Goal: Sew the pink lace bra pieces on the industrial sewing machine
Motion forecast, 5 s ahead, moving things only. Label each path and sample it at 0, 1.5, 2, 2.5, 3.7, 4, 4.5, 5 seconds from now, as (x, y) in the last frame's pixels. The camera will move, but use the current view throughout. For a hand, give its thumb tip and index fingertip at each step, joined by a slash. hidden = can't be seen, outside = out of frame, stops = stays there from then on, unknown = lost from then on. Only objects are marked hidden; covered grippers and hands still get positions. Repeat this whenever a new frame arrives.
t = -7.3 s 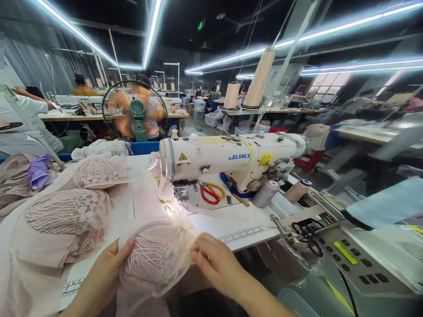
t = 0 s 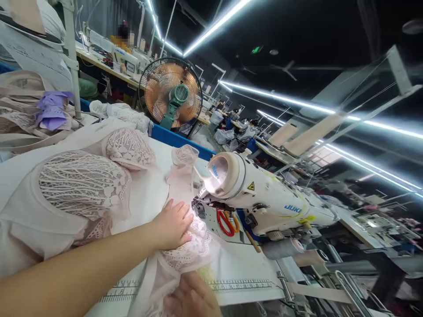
pink lace bra piece: (185, 247) (183, 182) (169, 193) (183, 207) (155, 207) (156, 200) (144, 199) (150, 217)
pink lace bra piece: hidden hidden (76, 151) (99, 171) stops
small flat dark tool: (242, 237) (242, 237) (242, 237) (242, 237) (246, 232) (237, 234) (220, 239) (196, 245)
right hand: (190, 293)/(176, 270) (166, 214)/(168, 194) (149, 284)/(143, 280) outside (253, 237)/(249, 238) (242, 230)/(245, 232) (240, 229)/(243, 231) (203, 241)/(201, 247)

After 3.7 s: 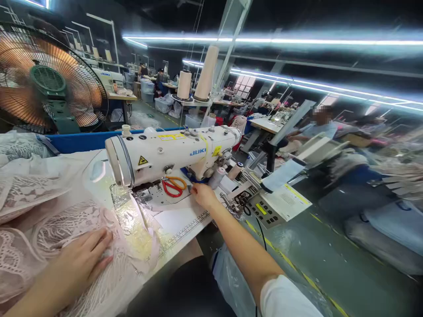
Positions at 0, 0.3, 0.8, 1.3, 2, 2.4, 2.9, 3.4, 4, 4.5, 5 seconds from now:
pink lace bra piece: (83, 238) (78, 231) (63, 240) (83, 250) (91, 255) (86, 251) stops
small flat dark tool: (191, 188) (183, 196) (166, 212) (139, 236) (134, 242) (116, 229) (120, 230) (123, 231) (126, 250) hidden hidden
pink elastic strap: (152, 231) (152, 231) (152, 231) (152, 231) (130, 244) hidden hidden hidden (124, 247) (120, 242) (118, 240)
left hand: (111, 254)/(113, 239) (110, 254)/(117, 234) (102, 247)/(106, 231) (104, 248)/(106, 230) (113, 266)/(119, 236) (107, 272)/(117, 238) (106, 274)/(116, 247) (104, 274)/(118, 243) (111, 255)/(116, 245) (110, 274)/(121, 245) (110, 276)/(121, 248)
right hand: (192, 191)/(192, 192) (187, 190)/(191, 189) (187, 190)/(190, 189) (138, 232)/(138, 237) (135, 243)/(138, 248) (119, 231)/(119, 236) (118, 234)/(118, 237) (127, 237)/(128, 243) (131, 250)/(132, 257) (125, 238)/(124, 239) (125, 240)/(124, 241)

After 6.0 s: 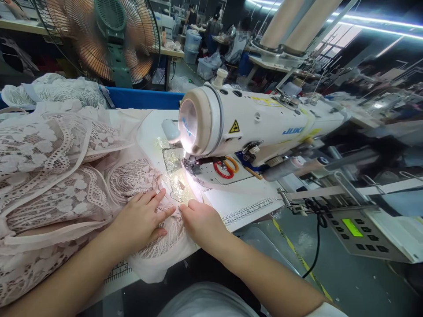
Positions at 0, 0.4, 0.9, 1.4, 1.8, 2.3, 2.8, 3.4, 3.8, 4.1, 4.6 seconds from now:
pink lace bra piece: (141, 201) (142, 199) (142, 199) (142, 199) (142, 200) (146, 201) (152, 196) (150, 193) (150, 193) stops
pink elastic strap: (176, 209) (176, 206) (183, 215) (182, 215) (203, 224) (175, 211) (178, 199) (182, 215) (202, 220) (200, 222) (179, 209)
left hand: (164, 229)/(174, 209) (162, 226)/(173, 208) (164, 226)/(173, 209) (164, 225)/(173, 209) (169, 226)/(173, 208) (167, 214)/(170, 209) (192, 204)/(183, 226) (190, 214)/(182, 212) (191, 216)/(181, 213) (191, 217)/(181, 213) (191, 217)/(177, 213)
right hand: (189, 215)/(185, 219) (186, 214)/(184, 216) (196, 223)/(193, 224) (197, 229)/(193, 231) (248, 172)/(244, 171) (177, 220)/(179, 216) (178, 216)/(176, 216) (189, 218)/(180, 215) (204, 183)/(206, 189) (205, 199)/(198, 193) (182, 218)/(183, 222)

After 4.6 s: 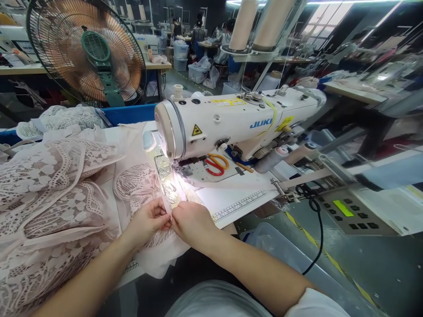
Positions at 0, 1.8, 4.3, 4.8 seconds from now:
pink lace bra piece: (141, 195) (129, 199) hidden hidden
pink elastic strap: (169, 210) (200, 188) (204, 192) (220, 197)
left hand: (177, 215)/(168, 214) (161, 232)/(164, 219) unknown
right hand: (173, 218)/(176, 222) (201, 190)/(203, 191) (215, 194)/(216, 201) (240, 202)/(238, 207)

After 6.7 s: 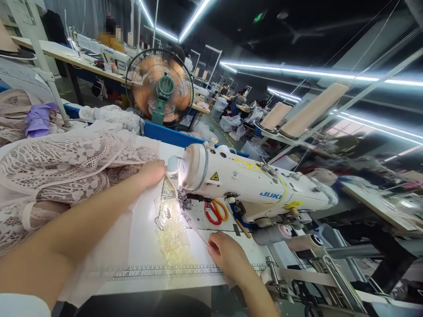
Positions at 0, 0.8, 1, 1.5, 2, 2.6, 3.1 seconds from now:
pink lace bra piece: (129, 176) (141, 175) (142, 177) (144, 181) (144, 180) (146, 180) (140, 187)
pink elastic strap: (200, 235) (202, 240) (204, 244) (206, 246) (206, 246) (196, 243) (196, 243)
left hand: (165, 175)/(164, 170) (173, 187)/(179, 186) (171, 189)/(178, 189) (170, 199)/(178, 195) (172, 193)/(176, 193) (174, 193)/(174, 192) (179, 191)/(178, 185)
right hand: (211, 247)/(211, 249) (216, 254)/(215, 260) (222, 261)/(222, 268) (236, 279)/(236, 285) (233, 276)/(232, 282) (224, 267)/(223, 254) (194, 279)/(193, 268)

